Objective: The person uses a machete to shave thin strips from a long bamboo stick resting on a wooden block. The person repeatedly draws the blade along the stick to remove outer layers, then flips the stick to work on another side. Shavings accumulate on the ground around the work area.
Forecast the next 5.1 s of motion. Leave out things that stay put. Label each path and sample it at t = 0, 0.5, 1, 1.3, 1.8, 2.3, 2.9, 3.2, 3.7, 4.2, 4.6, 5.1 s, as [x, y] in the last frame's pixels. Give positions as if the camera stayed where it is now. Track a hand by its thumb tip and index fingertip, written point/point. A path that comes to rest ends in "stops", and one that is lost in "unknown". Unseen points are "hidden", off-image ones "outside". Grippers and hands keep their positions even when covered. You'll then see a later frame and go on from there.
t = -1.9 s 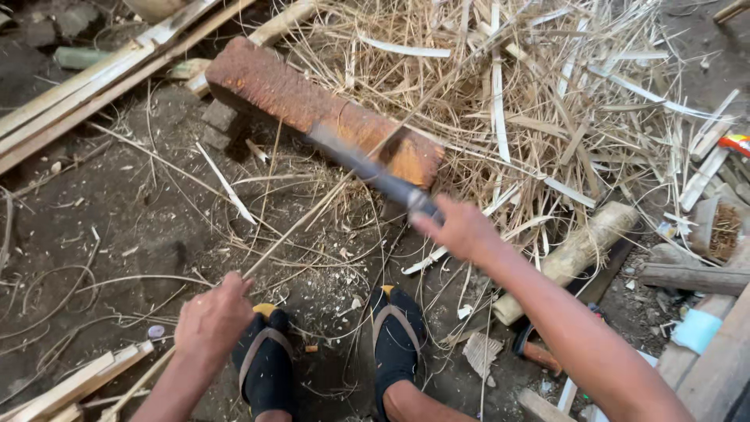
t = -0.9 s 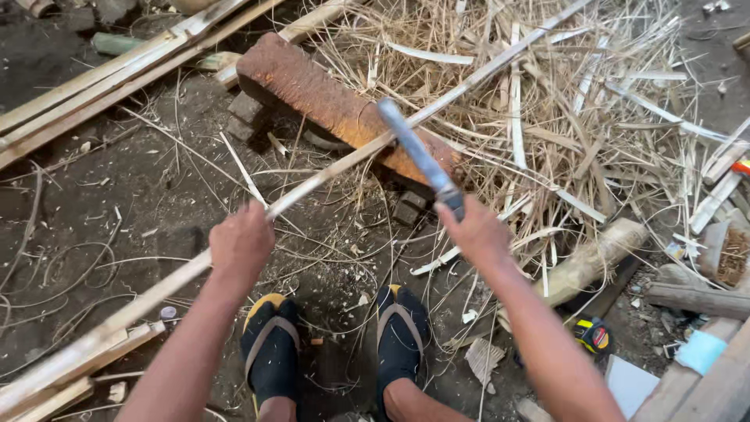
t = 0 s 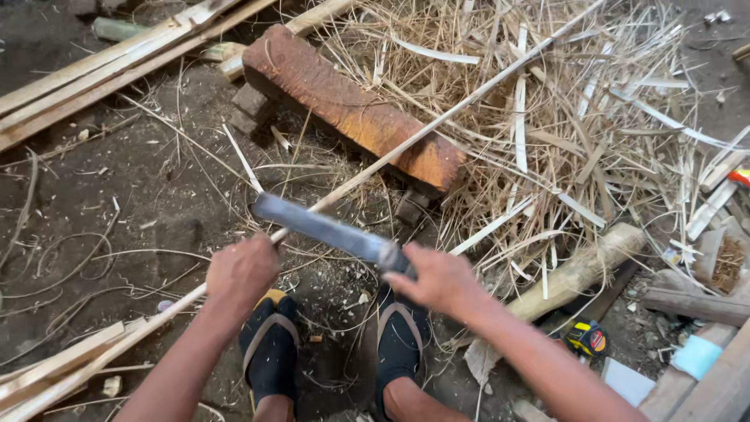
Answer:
machete with dark handle: [335, 234] [454, 130] [325, 215] [324, 221] [394, 167] [395, 163] [461, 137] [393, 166] [430, 136] [421, 147] [359, 195] [343, 226]
long thin bamboo stick: [335, 196] [342, 181] [329, 185] [324, 190] [326, 189] [338, 179] [343, 171] [351, 164] [341, 176] [334, 185] [333, 190] [332, 194]
left hand: [265, 244]/[257, 258] [216, 275]/[209, 285] [272, 241]/[266, 250] [274, 239]/[267, 248] [256, 255]/[242, 273] [219, 284]/[205, 294] [292, 201]/[290, 206] [343, 174]/[334, 181] [263, 243]/[251, 254] [249, 258]/[237, 268] [286, 234]/[282, 244] [224, 280]/[215, 287]
right hand: [399, 248]/[423, 249] [473, 191]/[494, 204] [374, 265]/[399, 261] [368, 273]/[394, 263] [415, 225]/[429, 231] [431, 210]/[452, 215] [464, 190]/[478, 208] [429, 209]/[451, 212] [436, 194]/[455, 205] [443, 201]/[462, 212] [390, 251]/[414, 251] [407, 247]/[429, 238]

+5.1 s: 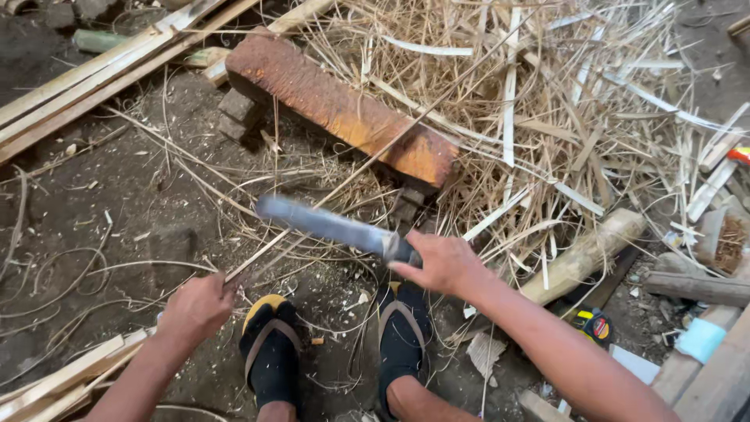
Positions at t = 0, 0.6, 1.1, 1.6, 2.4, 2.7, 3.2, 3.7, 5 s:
machete with dark handle: [340, 230] [395, 175] [320, 236] [350, 214] [362, 190] [360, 190] [353, 200] [347, 200] [344, 220]
long thin bamboo stick: [328, 197] [337, 188] [333, 191] [336, 180] [327, 194] [328, 192] [321, 194] [320, 188] [338, 186]
left hand: [223, 288]/[214, 295] [288, 234]/[270, 249] [274, 251]/[262, 272] [243, 276]/[230, 290] [271, 245]/[268, 246] [274, 242]/[269, 246] [223, 290]/[214, 293] [230, 273]/[216, 284] [284, 242]/[283, 246]
right hand: [405, 248]/[427, 238] [418, 234]/[438, 238] [387, 260]/[412, 252] [418, 240]/[436, 226] [395, 239]/[418, 239] [390, 245]/[414, 247] [409, 230]/[433, 229] [396, 246]/[421, 243] [411, 233]/[429, 228]

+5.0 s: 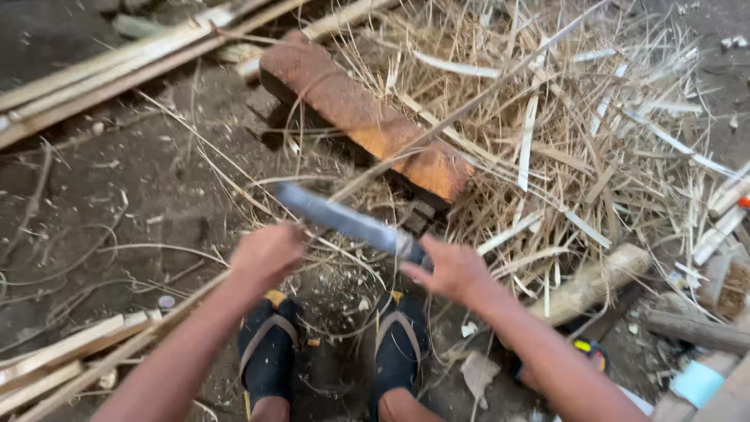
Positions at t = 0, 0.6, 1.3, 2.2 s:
machete with dark handle: [352, 224] [484, 130] [352, 229] [365, 202]
left hand: [290, 240]/[288, 243] [190, 282]/[174, 296] [277, 236]/[270, 241] [277, 233]/[267, 241]
right hand: [416, 244]/[435, 240] [479, 188]/[496, 205] [408, 253]/[433, 251] [392, 265]/[415, 264]

